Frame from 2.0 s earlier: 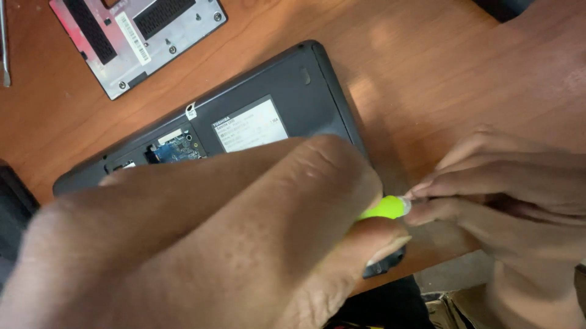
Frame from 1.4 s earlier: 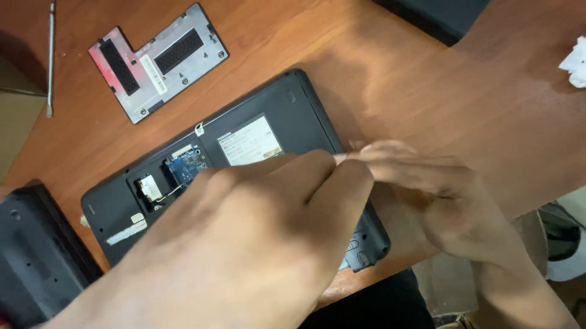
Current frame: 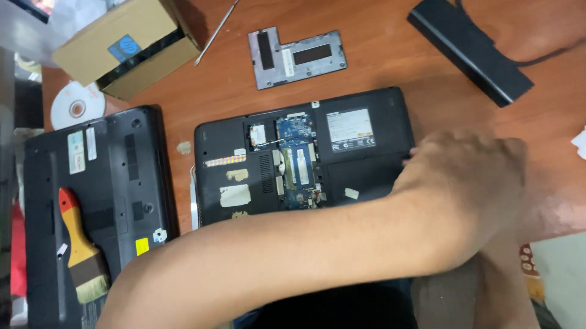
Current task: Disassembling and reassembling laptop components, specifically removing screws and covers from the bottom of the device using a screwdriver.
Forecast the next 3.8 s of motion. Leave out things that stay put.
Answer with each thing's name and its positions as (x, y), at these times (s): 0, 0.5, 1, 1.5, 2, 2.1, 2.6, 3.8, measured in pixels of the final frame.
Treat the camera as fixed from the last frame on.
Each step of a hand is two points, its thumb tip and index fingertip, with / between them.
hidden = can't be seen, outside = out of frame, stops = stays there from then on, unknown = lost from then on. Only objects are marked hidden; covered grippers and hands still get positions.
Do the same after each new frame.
lime green screwdriver: hidden hidden (280, 111) (225, 83) (230, 87) stops
left hand: (472, 225)/(488, 182) (461, 187)/(468, 184) (264, 125)/(262, 124) (220, 104)/(225, 106) (222, 107)/(225, 113) stops
right hand: (452, 222)/(454, 218) (508, 228)/(503, 211) (384, 103)/(377, 90) (304, 74)/(300, 66) (334, 49)/(336, 47) (343, 50)/(344, 48) (328, 68)/(325, 54) (366, 54)/(360, 49)

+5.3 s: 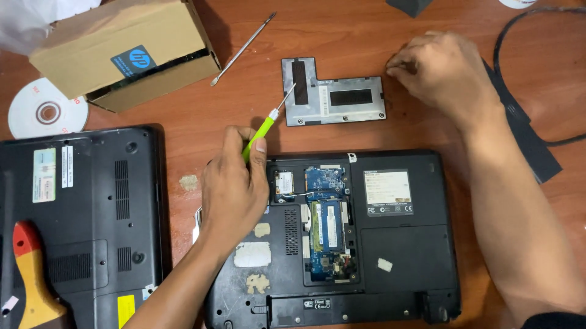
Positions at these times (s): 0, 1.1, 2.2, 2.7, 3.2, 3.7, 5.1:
lime green screwdriver: (270, 121) (201, 108) (259, 133) (276, 144) (280, 150) (277, 136) (274, 144)
L-shaped laptop cover panel: (329, 97) (324, 83) (336, 168) (323, 209) (317, 207) (318, 200) (308, 185)
left hand: (259, 143)/(253, 147) (202, 130)/(214, 146) (291, 202)/(263, 167) (287, 208)/(262, 178) (291, 205)/(260, 182) (285, 192)/(279, 163) (263, 156)/(244, 160)
right hand: (392, 68)/(396, 66) (350, 106)/(361, 92) (337, 193)/(394, 162) (303, 245)/(370, 206) (305, 250)/(364, 200) (301, 255)/(323, 206) (271, 221)/(294, 202)

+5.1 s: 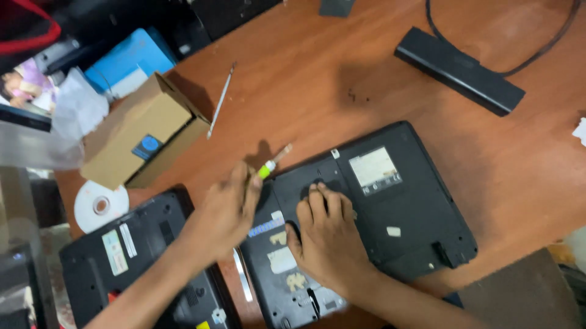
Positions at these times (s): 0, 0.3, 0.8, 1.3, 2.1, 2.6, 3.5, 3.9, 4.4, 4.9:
lime green screwdriver: (267, 169) (301, 163) (323, 162) (316, 159) hidden hidden hidden hidden hidden hidden
L-shaped laptop cover panel: (309, 190) (316, 186) (347, 220) stops
left hand: (262, 182)/(249, 190) (289, 172)/(295, 162) (313, 166)/(301, 174) (300, 181)/(303, 184) (347, 172)/(340, 184) (328, 183)/(322, 183) (309, 183)/(319, 194) (321, 171)/(328, 186) (313, 172)/(336, 174) (314, 175)/(332, 182)
right hand: (289, 230)/(302, 208) (282, 226)/(292, 183) (280, 229)/(295, 186) (284, 230)/(293, 190) (300, 240)/(289, 223) (294, 236)/(289, 222) (290, 231)/(292, 217) (286, 268)/(290, 230) (343, 317)/(345, 275) (341, 318)/(344, 275)

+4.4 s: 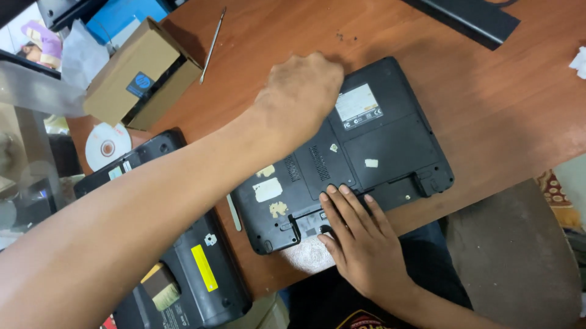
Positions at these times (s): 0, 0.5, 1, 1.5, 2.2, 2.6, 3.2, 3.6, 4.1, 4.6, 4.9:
lime green screwdriver: hidden hidden (314, 114) (333, 176) hidden hidden hidden hidden (318, 141) (320, 138) (325, 140)
left hand: (292, 99)/(316, 103) (295, 104)/(313, 112) (288, 120)/(297, 109) (324, 181)/(314, 189) (297, 195)/(320, 194) (318, 193)/(331, 196) (321, 206)/(338, 208) (335, 195)/(349, 201) (321, 196)/(300, 170) (320, 199)/(302, 164) (318, 194)/(307, 164)
right hand: (319, 235)/(321, 197) (318, 237)/(321, 197) (316, 238)/(320, 200) (322, 233)/(325, 202) (330, 224)/(333, 216) (343, 231)/(343, 244) (349, 236)/(346, 251) (345, 229)/(340, 236) (355, 187)/(370, 144) (328, 187)/(356, 107) (324, 187)/(355, 106)

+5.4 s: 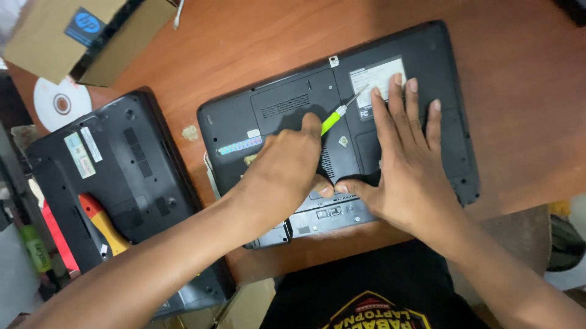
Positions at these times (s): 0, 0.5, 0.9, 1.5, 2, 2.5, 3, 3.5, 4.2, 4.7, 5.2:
lime green screwdriver: (335, 117) (303, 163) hidden hidden hidden hidden hidden hidden hidden hidden (327, 113)
left hand: (320, 196)/(310, 151) (302, 191)/(289, 180) (341, 205)/(328, 214) (343, 211)/(363, 202) (343, 198)/(357, 199) (314, 160)/(334, 166) (311, 142)/(330, 140) (335, 131)/(364, 117) (345, 136)/(355, 155) (351, 158)/(367, 164) (304, 106)/(296, 114)
right hand: (335, 188)/(378, 92) (372, 171)/(377, 100) (362, 193)/(344, 183) (371, 182)/(371, 195) (371, 183)/(361, 185) (360, 149)/(379, 164) (361, 134)/(381, 154) (365, 128)/(399, 144) (362, 134)/(384, 143) (364, 125)/(385, 131) (362, 164)/(408, 109)

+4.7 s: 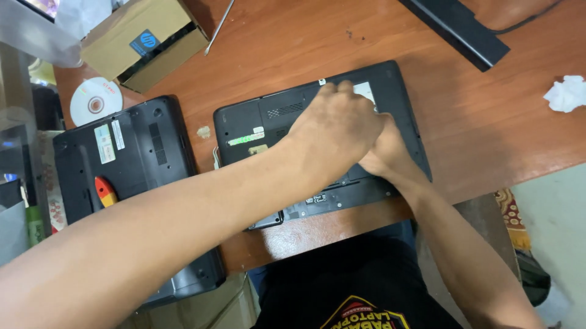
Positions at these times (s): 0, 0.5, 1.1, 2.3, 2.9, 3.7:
lime green screwdriver: hidden (319, 107) (315, 135) (226, 197) (276, 219) (290, 216)
black Toshiba laptop: (320, 146) (320, 146) (372, 157) (376, 142) stops
left hand: (336, 140)/(348, 145) (302, 100)/(296, 108) (327, 159)/(292, 131) (213, 212)/(205, 207) (261, 232)/(261, 225) (293, 224)/(275, 236)
right hand: (346, 129)/(362, 132) (344, 151)/(377, 108) (441, 91)/(427, 74) unknown

